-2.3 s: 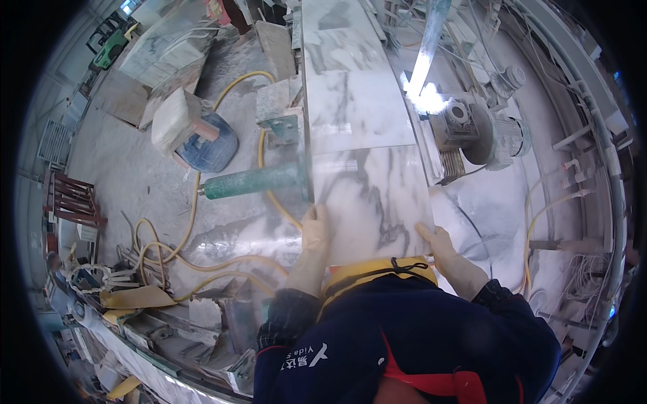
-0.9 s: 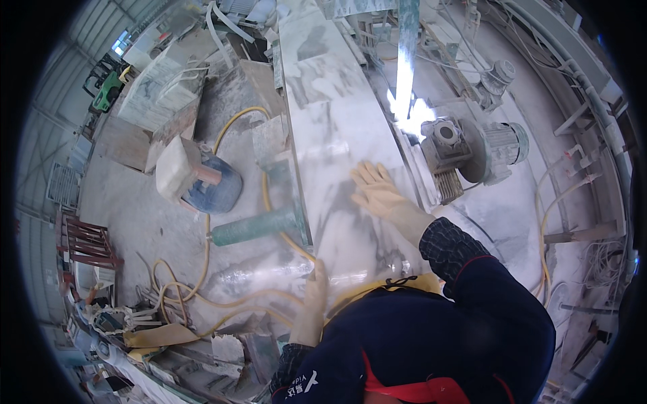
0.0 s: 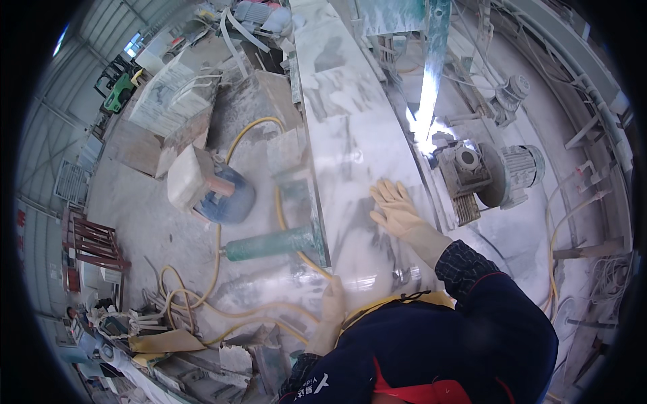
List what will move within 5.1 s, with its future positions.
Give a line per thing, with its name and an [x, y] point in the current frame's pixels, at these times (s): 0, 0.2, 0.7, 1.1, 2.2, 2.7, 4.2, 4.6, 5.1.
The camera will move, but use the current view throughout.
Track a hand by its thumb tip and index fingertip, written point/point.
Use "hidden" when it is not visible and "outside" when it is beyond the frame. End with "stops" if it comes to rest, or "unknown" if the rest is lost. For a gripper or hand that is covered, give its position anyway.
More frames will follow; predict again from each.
white marble tile with dark grey veins: [372, 236] [373, 239] [373, 232] [375, 232] hidden [376, 228] [374, 220] [373, 216] hidden
left hand: [338, 277]/[343, 281] [335, 273]/[340, 277] [337, 290]/[348, 291] [338, 288]/[350, 287] [339, 361]/[343, 359] [341, 362]/[346, 361] [339, 362]/[345, 360] [337, 359]/[344, 357] [334, 357]/[338, 355]

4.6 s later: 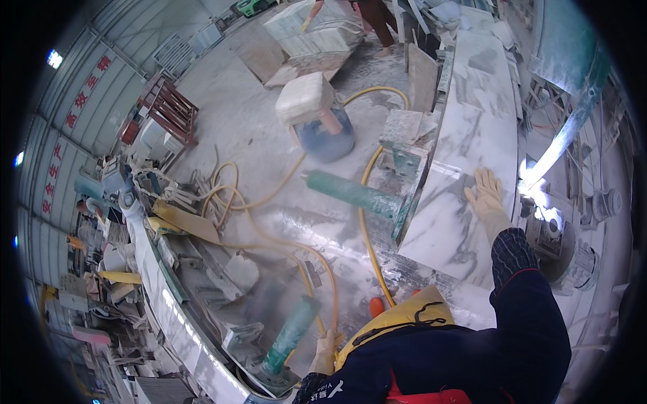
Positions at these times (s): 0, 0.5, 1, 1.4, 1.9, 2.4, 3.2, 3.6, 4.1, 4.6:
white marble tile with dark grey veins: [459, 222] hidden hidden hidden [462, 221] [467, 197] [466, 185] stops
white marble tile with grey patches: [210, 372] [210, 372] [210, 372] [210, 372] [210, 372] [210, 372] [210, 372] outside [220, 400] [236, 391]
left hand: [331, 328]/[337, 330] [330, 324]/[334, 325] [331, 321]/[335, 322] [330, 320]/[333, 320] [339, 319]/[341, 323] [357, 329]/[357, 328] outside [252, 396]/[241, 396] [254, 398]/[244, 398] [255, 399]/[246, 400]

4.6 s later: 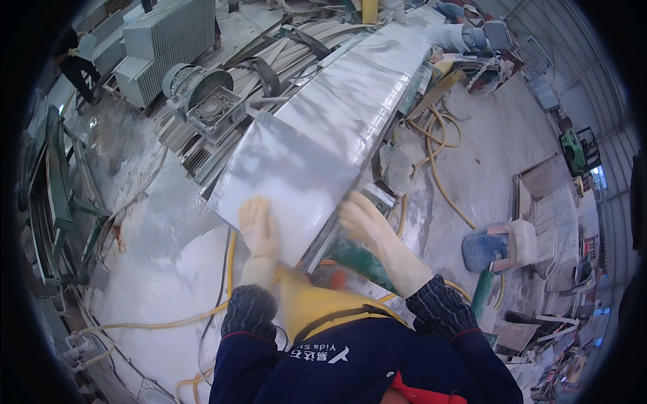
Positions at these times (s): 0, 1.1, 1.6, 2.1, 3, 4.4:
white marble tile with grey patches: [284, 187] [346, 229] [463, 336] [434, 384] [419, 378] [421, 376]
left hand: [272, 217]/[267, 201] [263, 221]/[272, 214] [428, 295]/[426, 296] [446, 347]/[434, 346] [444, 352]/[433, 347] [444, 353]/[438, 343]
right hand: [354, 206]/[353, 197] [374, 289]/[363, 272] [443, 374]/[438, 365] outside/[391, 401] outside/[386, 402] [437, 401]/outside

